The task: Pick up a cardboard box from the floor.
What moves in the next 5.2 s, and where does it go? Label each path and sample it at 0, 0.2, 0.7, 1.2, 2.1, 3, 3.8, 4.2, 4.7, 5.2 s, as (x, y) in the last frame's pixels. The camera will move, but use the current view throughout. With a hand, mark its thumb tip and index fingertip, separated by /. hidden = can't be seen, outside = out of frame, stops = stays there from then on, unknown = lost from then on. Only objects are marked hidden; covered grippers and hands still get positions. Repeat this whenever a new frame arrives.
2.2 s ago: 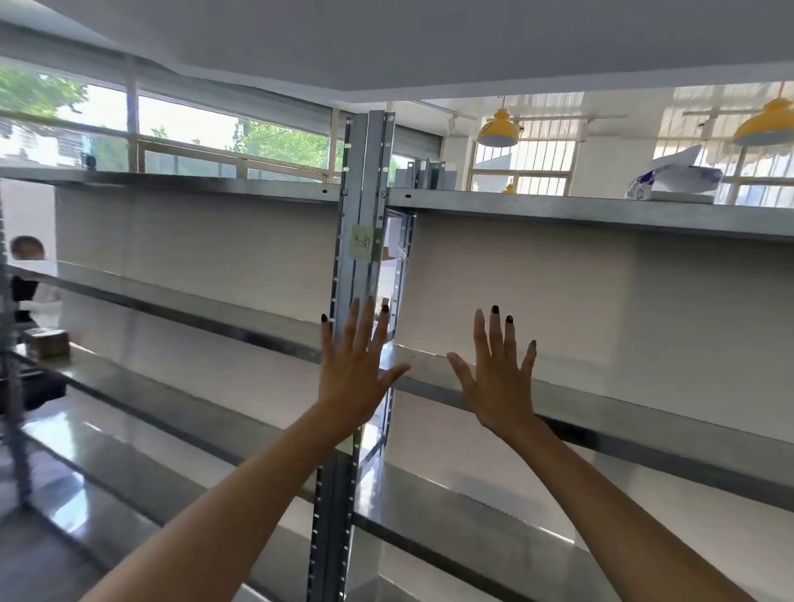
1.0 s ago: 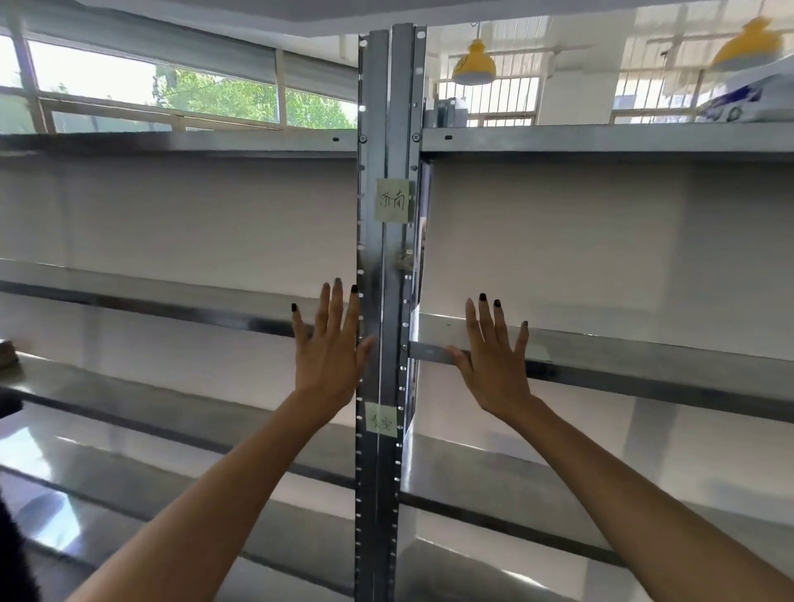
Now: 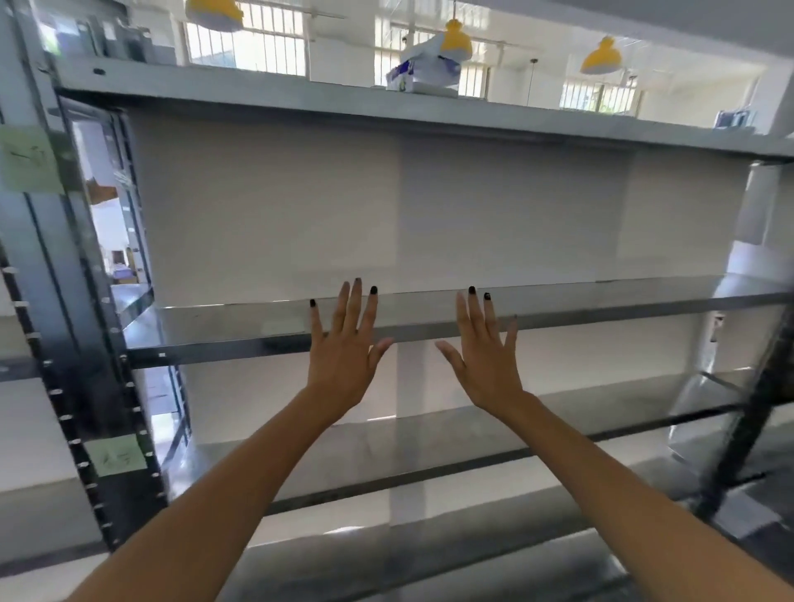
left hand: (391, 336)/(368, 286) (477, 336)/(456, 283) (667, 371)/(638, 313) (770, 404)/(746, 347) outside outside outside outside outside outside
right hand: (438, 341)/(463, 294) (512, 345)/(534, 299) (690, 377)/(720, 333) outside outside outside outside outside outside outside

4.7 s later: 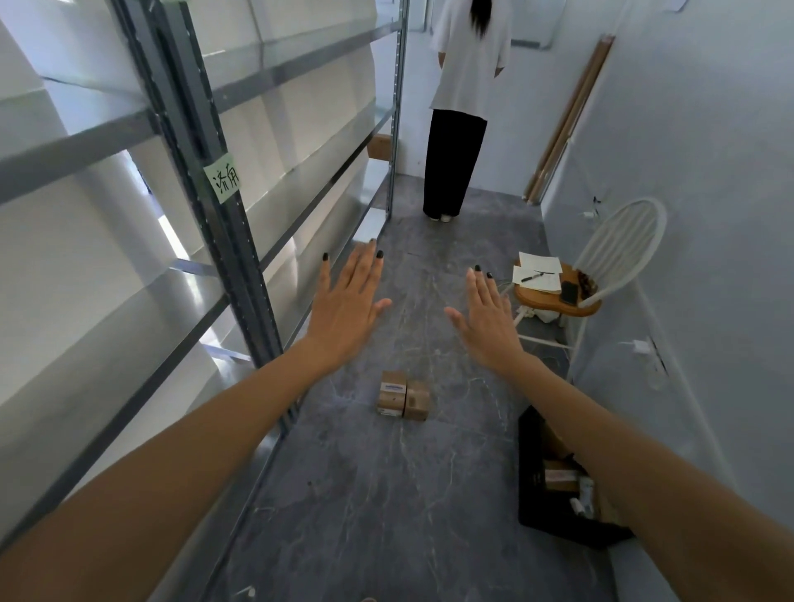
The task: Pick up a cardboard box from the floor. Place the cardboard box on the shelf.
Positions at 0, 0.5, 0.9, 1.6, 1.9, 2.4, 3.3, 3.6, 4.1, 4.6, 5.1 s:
brown cardboard box with white tape and green note: (392, 395) (392, 395) (392, 395) (392, 395) (392, 395) (392, 395) (392, 395) (392, 395) (391, 390) (395, 321) (399, 239)
left hand: (387, 297)/(377, 252) (408, 265)/(395, 228) (429, 238)/(417, 207) (405, 212)/(395, 186) (413, 228)/(405, 208) (428, 245)/(418, 237) (393, 336)/(393, 340) (381, 378)/(374, 373) (381, 387)/(380, 385) (381, 315)/(383, 314) (380, 229)/(382, 226)
right hand: (447, 307)/(471, 270) (438, 274)/(460, 246) (456, 239)/(474, 215) (432, 220)/(451, 204) (430, 246)/(447, 236) (436, 260)/(440, 271) (420, 329)/(418, 343) (411, 379)/(407, 376) (402, 383)/(400, 386) (412, 315)/(407, 314) (420, 235)/(410, 224)

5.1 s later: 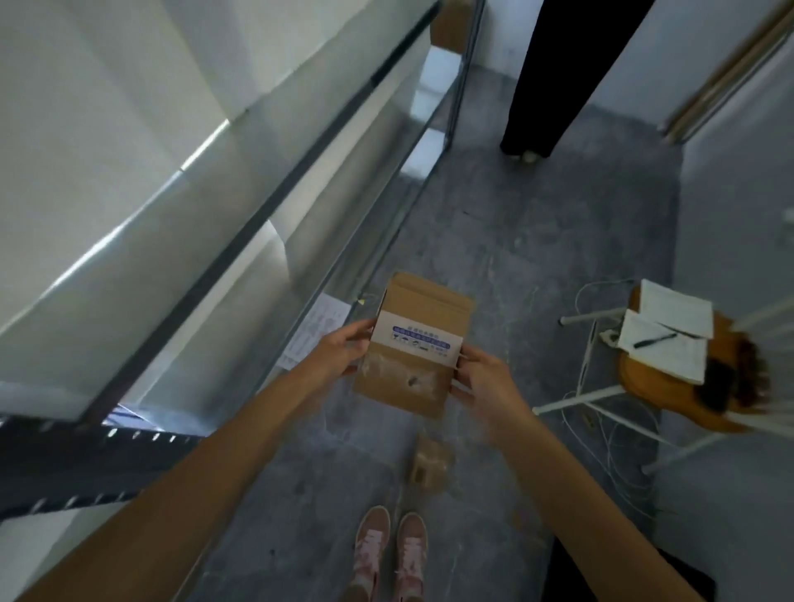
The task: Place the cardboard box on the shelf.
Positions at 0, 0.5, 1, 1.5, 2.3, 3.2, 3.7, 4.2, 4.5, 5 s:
brown cardboard box with white tape and green note: (414, 345) (541, 64) hidden hidden hidden hidden hidden hidden hidden hidden
left hand: (370, 339)/(380, 319) (408, 80)/(425, 28) unknown
right hand: (459, 370)/(439, 343) (725, 99)/(692, 28) unknown

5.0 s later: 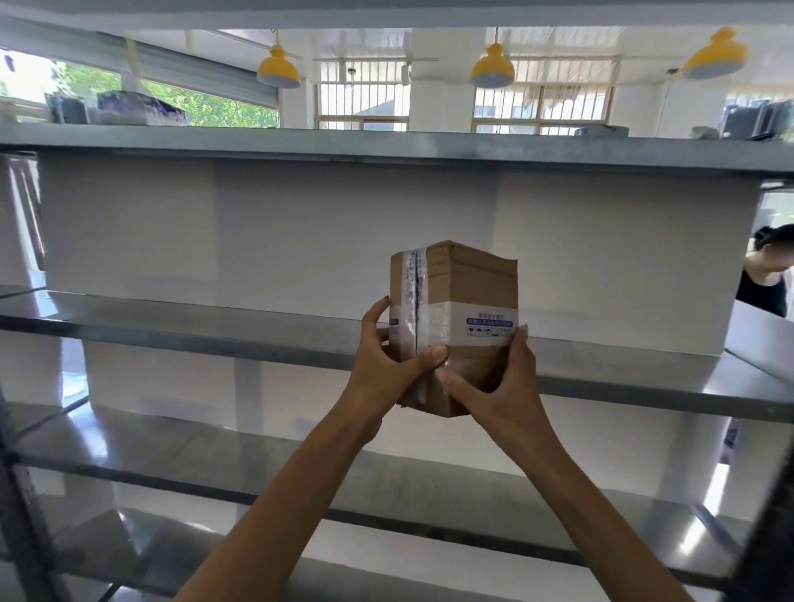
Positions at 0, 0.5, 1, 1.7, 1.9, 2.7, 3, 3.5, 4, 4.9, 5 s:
brown cardboard box with white tape and green note: (453, 326) (453, 316) (439, 310) (436, 313) (447, 316) (437, 302) (423, 306) (369, 320) (308, 341) (26, 345) outside
left hand: (445, 347)/(393, 292) (422, 325)/(418, 298) (409, 319)/(410, 293) (401, 328)/(405, 325) (418, 334)/(408, 322) (373, 308)/(383, 290) (363, 322)/(374, 299) (327, 343)/(331, 311) (262, 367)/(264, 335) outside outside
right hand: (438, 373)/(507, 316) (473, 355)/(491, 312) (472, 349)/(481, 309) (485, 331)/(481, 297) (490, 348)/(497, 301) (469, 338)/(460, 311) (463, 333)/(460, 305) (409, 333)/(407, 308) (347, 349)/(340, 328) (93, 357)/(80, 326) (67, 360)/(58, 328)

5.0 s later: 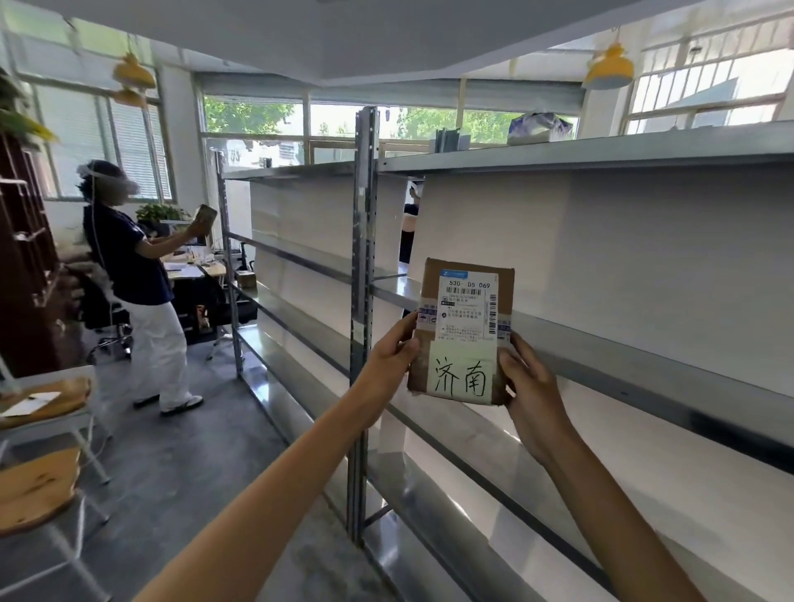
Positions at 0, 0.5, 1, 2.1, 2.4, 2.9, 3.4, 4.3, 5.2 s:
brown cardboard box with white tape and green note: (463, 330) (429, 304) (430, 281) (382, 276) (384, 269) (394, 248) (401, 248) (387, 249) (365, 257)
left hand: (415, 340)/(428, 314) (388, 316)/(398, 293) (396, 288)/(410, 273) (357, 279)/(367, 270) (361, 272)/(371, 264) (376, 250)/(382, 243) (383, 251)/(391, 243) (369, 252)/(377, 240) (348, 258)/(358, 247)
right hand: (499, 355)/(496, 326) (459, 321)/(462, 295) (452, 293)/(456, 270) (399, 287)/(408, 270) (400, 279)/(407, 262) (404, 257)/(413, 243) (411, 256)/(417, 243) (395, 263)/(406, 248) (370, 270)/(380, 256)

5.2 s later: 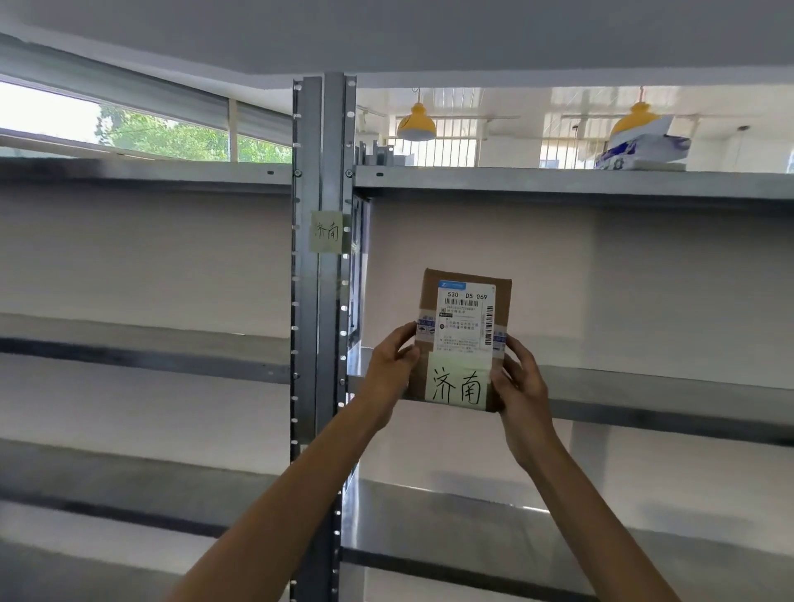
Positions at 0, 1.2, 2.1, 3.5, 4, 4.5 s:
brown cardboard box with white tape and green note: (460, 340) (433, 336) (396, 348) (399, 339) (409, 346) (409, 346)
left hand: (416, 348)/(420, 321) (393, 325)/(400, 314) (371, 323)/(380, 329) (418, 357)/(422, 335) (467, 395)/(467, 365) (522, 447)/(513, 413)
right hand: (491, 365)/(502, 335) (463, 343)/(466, 324) (422, 332)/(412, 331) (484, 389)/(478, 381) (548, 410)/(537, 398) (605, 455)/(590, 429)

